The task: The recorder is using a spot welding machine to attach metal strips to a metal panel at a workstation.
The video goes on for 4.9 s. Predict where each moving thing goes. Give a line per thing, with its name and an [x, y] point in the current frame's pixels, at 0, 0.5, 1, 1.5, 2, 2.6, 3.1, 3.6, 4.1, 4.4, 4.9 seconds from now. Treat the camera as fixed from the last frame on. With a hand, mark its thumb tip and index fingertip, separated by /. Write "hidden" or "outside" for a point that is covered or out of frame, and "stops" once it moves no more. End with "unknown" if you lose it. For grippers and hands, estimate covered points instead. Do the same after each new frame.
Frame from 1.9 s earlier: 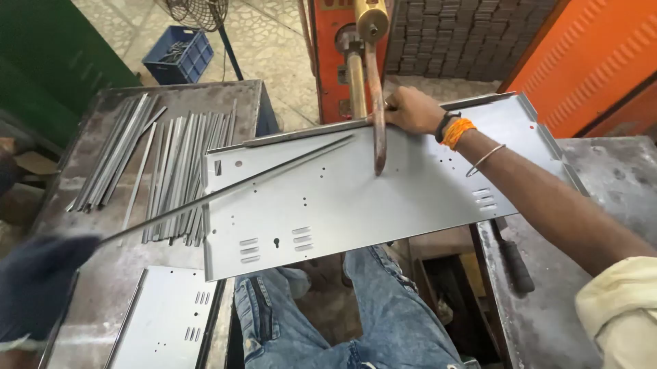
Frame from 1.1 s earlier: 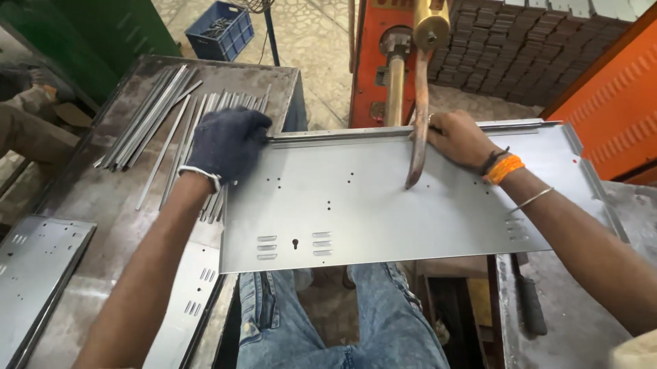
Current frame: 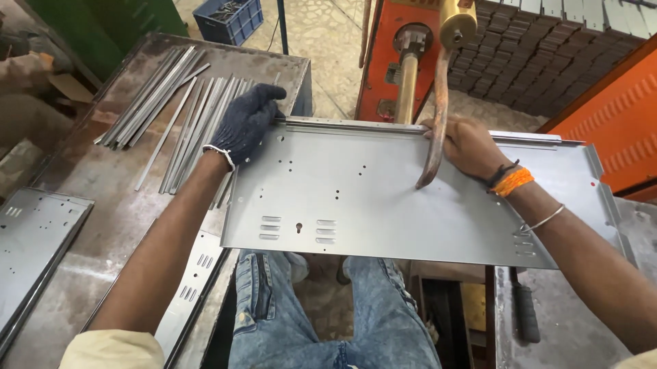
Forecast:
grey vented metal panel: [411, 192] [411, 193] [405, 197] [405, 233] [409, 241] [479, 251] [535, 252] [551, 259] [392, 233] [359, 227] [346, 235]
thin metal strip: [416, 135] [419, 138] [420, 136] [428, 165] [434, 175] [501, 188] [550, 187] [562, 192] [414, 166] [381, 165] [382, 170]
long metal spacer bar: [416, 128] [419, 131] [421, 131] [429, 160] [436, 170] [503, 183] [552, 181] [563, 187] [415, 161] [383, 160] [384, 164]
left hand: [270, 105]/[281, 96] [293, 118]/[295, 104] [285, 127]/[292, 120] [284, 161]/[293, 150] [296, 164]/[297, 156] [359, 168]/[362, 167] [423, 138]/[420, 137] [423, 138]/[427, 142] [293, 163]/[277, 152] [308, 167]/[299, 137] [404, 175]/[382, 169]
right hand: [434, 136]/[425, 126] [430, 137]/[425, 128] [445, 137]/[451, 136] [454, 170]/[458, 165] [459, 178]/[466, 175] [514, 192]/[522, 187] [553, 186]/[580, 194] [559, 193]/[580, 195] [491, 175]/[500, 167] [460, 173]/[470, 179] [453, 176]/[460, 176]

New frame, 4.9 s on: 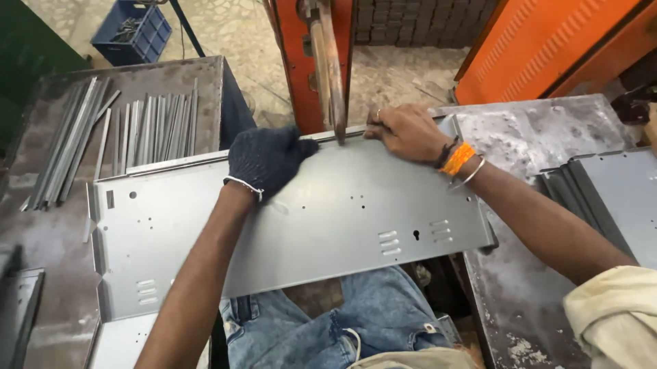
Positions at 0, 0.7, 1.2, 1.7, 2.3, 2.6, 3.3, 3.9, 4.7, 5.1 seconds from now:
grey vented metal panel: [287, 220] [208, 253] [195, 245] [201, 311] [206, 348] [208, 357] outside [144, 335] stops
thin metal strip: [298, 147] [228, 158] [225, 167] [230, 207] [247, 238] [248, 239] hidden hidden hidden hidden
long metal spacer bar: [298, 140] [228, 152] [225, 160] [230, 202] [246, 234] [252, 234] [347, 218] [242, 246] [391, 241] [558, 208]
left hand: [316, 145]/[297, 145] [253, 160]/[220, 166] [245, 171]/[215, 179] [252, 211]/[217, 218] [268, 248]/[240, 244] [268, 245]/[242, 242] [201, 253]/[190, 264] [35, 348]/[17, 347] [338, 221]/[346, 215] [372, 205]/[380, 207]
right hand: [368, 133]/[376, 130] [363, 132]/[358, 123] [367, 136]/[365, 136] [362, 164]/[358, 161] [325, 225]/[319, 201] [303, 222]/[293, 203] [386, 229]/[390, 222] [296, 254]/[301, 249] [378, 245]/[382, 233] [528, 185]/[544, 188]

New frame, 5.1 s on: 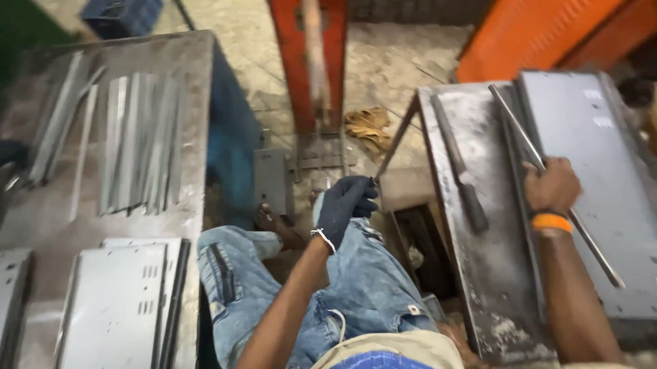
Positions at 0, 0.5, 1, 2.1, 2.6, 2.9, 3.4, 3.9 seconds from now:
long metal spacer bar: [554, 187] [558, 196] [537, 177] [486, 119] [415, 118] [477, 104] [344, 69] [321, 61]
grey vented metal panel: [590, 184] [606, 183] [599, 177] [432, 127] [337, 136] [320, 131] [340, 118] [308, 123]
left hand: [360, 181]/[369, 183] [414, 184]/[419, 189] [491, 207]/[489, 203] [365, 175]/[367, 148] [289, 194]/[286, 168] [247, 141]/[223, 116] [242, 117]/[223, 47] [153, 66]/[151, 49]
right hand: [525, 163]/[541, 166] [538, 181]/[546, 177] [523, 169]/[530, 162] [465, 163]/[466, 144] [422, 139]/[417, 139] [456, 103]/[469, 96] [350, 70]/[358, 60] [359, 61]/[367, 65]

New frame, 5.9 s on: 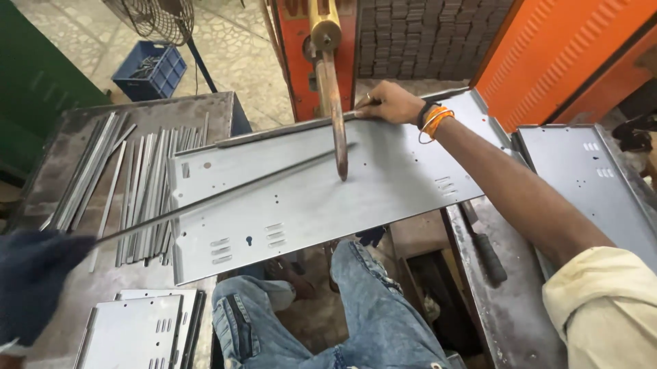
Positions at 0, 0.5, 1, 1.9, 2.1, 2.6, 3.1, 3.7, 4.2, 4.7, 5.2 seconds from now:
long metal spacer bar: [334, 121] [348, 121] [344, 122] [344, 124] [344, 123] [354, 146] [365, 164] [415, 156] [448, 150] [474, 144] [366, 161]
grey vented metal panel: [339, 184] [347, 185] [351, 184] [354, 182] [350, 186] [351, 219] [363, 235] [419, 224] [452, 216] [479, 211] [374, 232]
thin metal strip: hidden [349, 130] [346, 129] [346, 130] [345, 129] [354, 151] [364, 169] [415, 161] [448, 156] [474, 150] [366, 166]
right hand: [360, 114]/[358, 109] [361, 122]/[366, 120] [368, 122]/[364, 115] [362, 123]/[356, 117] [362, 123]/[358, 117] [369, 146]/[383, 146] [383, 166]/[401, 168] [426, 163]/[442, 155] [450, 155]/[471, 150] [483, 151]/[503, 147] [421, 162]/[431, 149]

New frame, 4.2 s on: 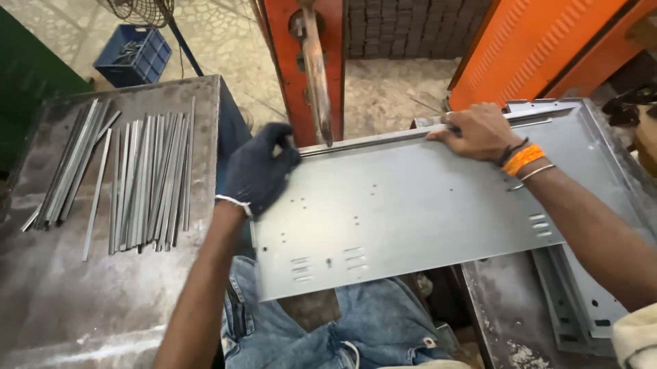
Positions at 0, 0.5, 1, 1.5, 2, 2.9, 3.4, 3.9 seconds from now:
long metal spacer bar: [426, 131] [453, 124] [341, 146] [278, 156] [276, 165] [213, 177] [269, 218] [288, 231]
grey vented metal panel: [431, 200] [458, 193] [351, 219] [275, 233] [279, 248] [210, 255] [252, 284] [267, 290]
thin metal strip: [426, 137] [453, 130] [341, 151] [277, 161] [282, 170] [213, 182] [269, 222] [282, 239]
left hand: [295, 148]/[290, 133] [295, 130]/[304, 115] [233, 172]/[221, 161] [270, 173]/[263, 152] [297, 168]/[273, 171] [229, 185]/[204, 187] [282, 230]/[250, 233] [287, 254]/[267, 241]
right hand: [430, 136]/[452, 129] [464, 130]/[485, 125] [398, 144]/[409, 130] [342, 155]/[357, 152] [344, 157]/[361, 155] [361, 149]/[353, 148] [376, 202]/[368, 181] [349, 223]/[341, 203]

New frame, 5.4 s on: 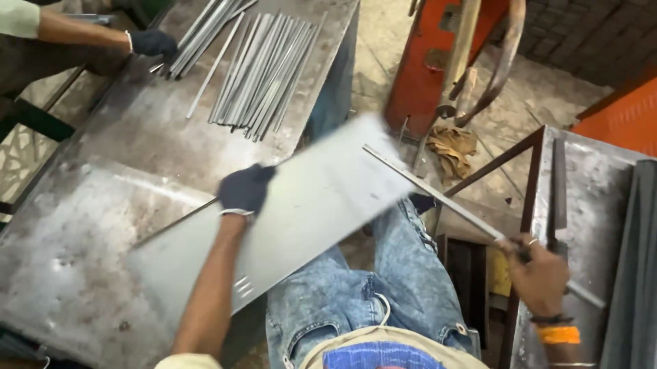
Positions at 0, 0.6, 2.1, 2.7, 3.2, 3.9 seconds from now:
long metal spacer bar: [483, 225] [374, 200] [633, 261] outside [584, 143] [507, 93]
grey vented metal panel: [272, 225] [215, 255] hidden hidden [270, 196] [270, 196]
grey vented metal panel: hidden hidden outside outside [601, 163] [526, 120]
left hand: [274, 174]/[269, 174] [279, 189]/[281, 183] [641, 325]/[625, 312] [554, 238]/[553, 216] [432, 193]/[427, 172] [367, 92]/[375, 29]
right hand: [504, 244]/[510, 238] [407, 224]/[412, 221] [621, 295]/[624, 296] outside/[645, 244] [590, 184]/[588, 177] [524, 100]/[549, 89]

